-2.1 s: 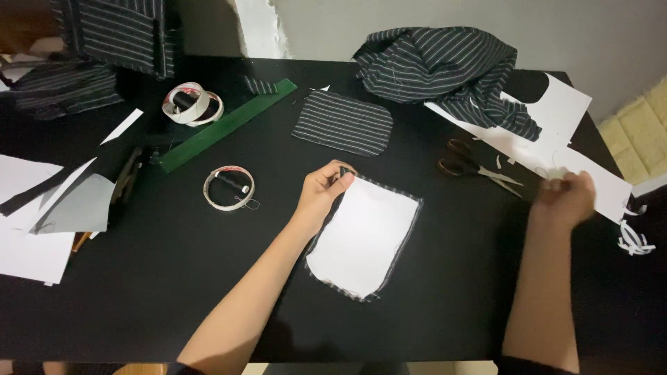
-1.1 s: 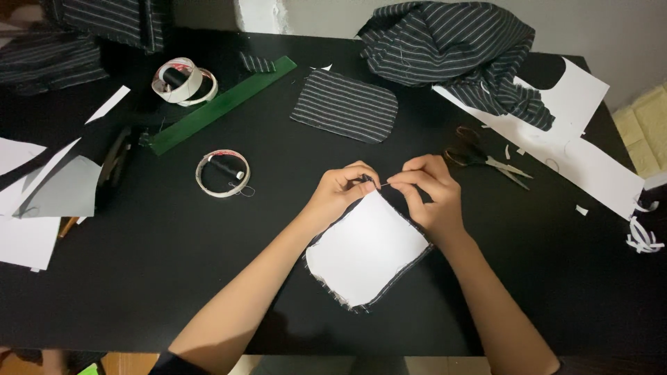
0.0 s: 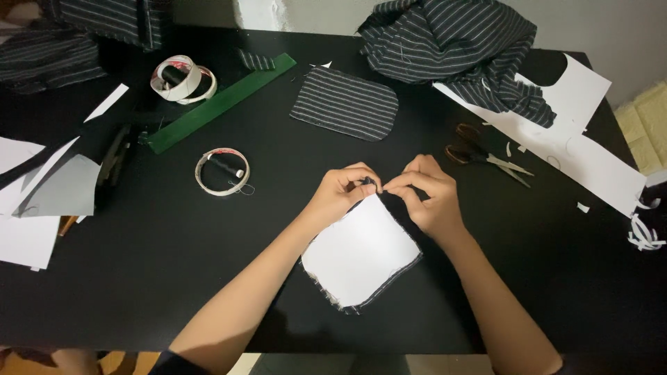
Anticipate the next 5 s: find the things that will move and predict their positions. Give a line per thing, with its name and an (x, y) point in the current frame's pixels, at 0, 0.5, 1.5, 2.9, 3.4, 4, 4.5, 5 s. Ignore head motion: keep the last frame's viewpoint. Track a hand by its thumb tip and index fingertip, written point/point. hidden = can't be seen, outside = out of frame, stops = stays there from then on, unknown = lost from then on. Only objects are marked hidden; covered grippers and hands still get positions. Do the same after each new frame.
striped fabric piece with white lining: (361, 252) (367, 251) (366, 249) (342, 192) (381, 214) (389, 229) (389, 230) (394, 231)
sewing needle with black thread: (381, 190) (383, 185) hidden hidden (419, 161) (377, 173) stops
left hand: (377, 189)/(383, 189) (382, 193)/(381, 195) (376, 183)/(370, 188) (298, 141)/(289, 158) (358, 161)/(356, 155) (370, 170)/(367, 163) (370, 179)/(375, 173) (372, 175)/(374, 169)
right hand: (389, 182)/(391, 191) (388, 182)/(389, 185) (378, 184)/(381, 183) (564, 137)/(563, 150) (432, 169)/(433, 185) (385, 180)/(379, 177) (386, 181)/(379, 179) (385, 179)/(378, 184)

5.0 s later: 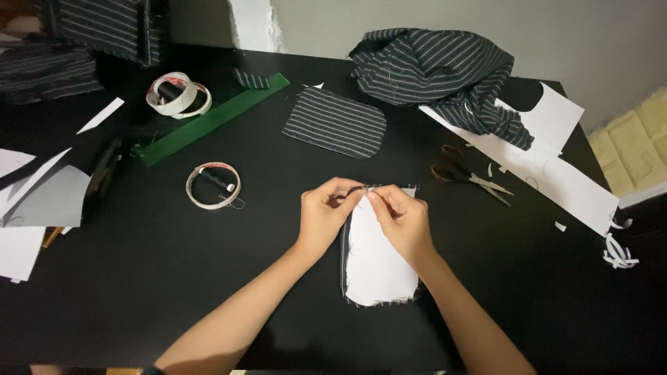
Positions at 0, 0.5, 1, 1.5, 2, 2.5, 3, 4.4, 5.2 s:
striped fabric piece with white lining: (380, 247) (390, 252) (362, 264) (356, 265) (356, 251) (355, 262) (352, 264) stops
sewing needle with black thread: (368, 190) (369, 188) (372, 196) (396, 183) (388, 189) (380, 195) (370, 201) (371, 207) (381, 200)
left hand: (359, 192)/(361, 186) (366, 200)/(370, 194) (368, 201)/(367, 193) (366, 201)/(367, 196) (353, 187)/(356, 189) (366, 200)/(369, 196) (365, 201)/(369, 201) (369, 212)/(370, 215) (371, 206)/(373, 210)
right hand: (372, 196)/(366, 200) (379, 194)/(374, 206) (382, 194)/(374, 194) (406, 180)/(402, 180) (573, 188)/(565, 193) (478, 152)/(473, 158) (375, 200)/(375, 200) (374, 202)/(375, 205) (481, 177)/(478, 166)

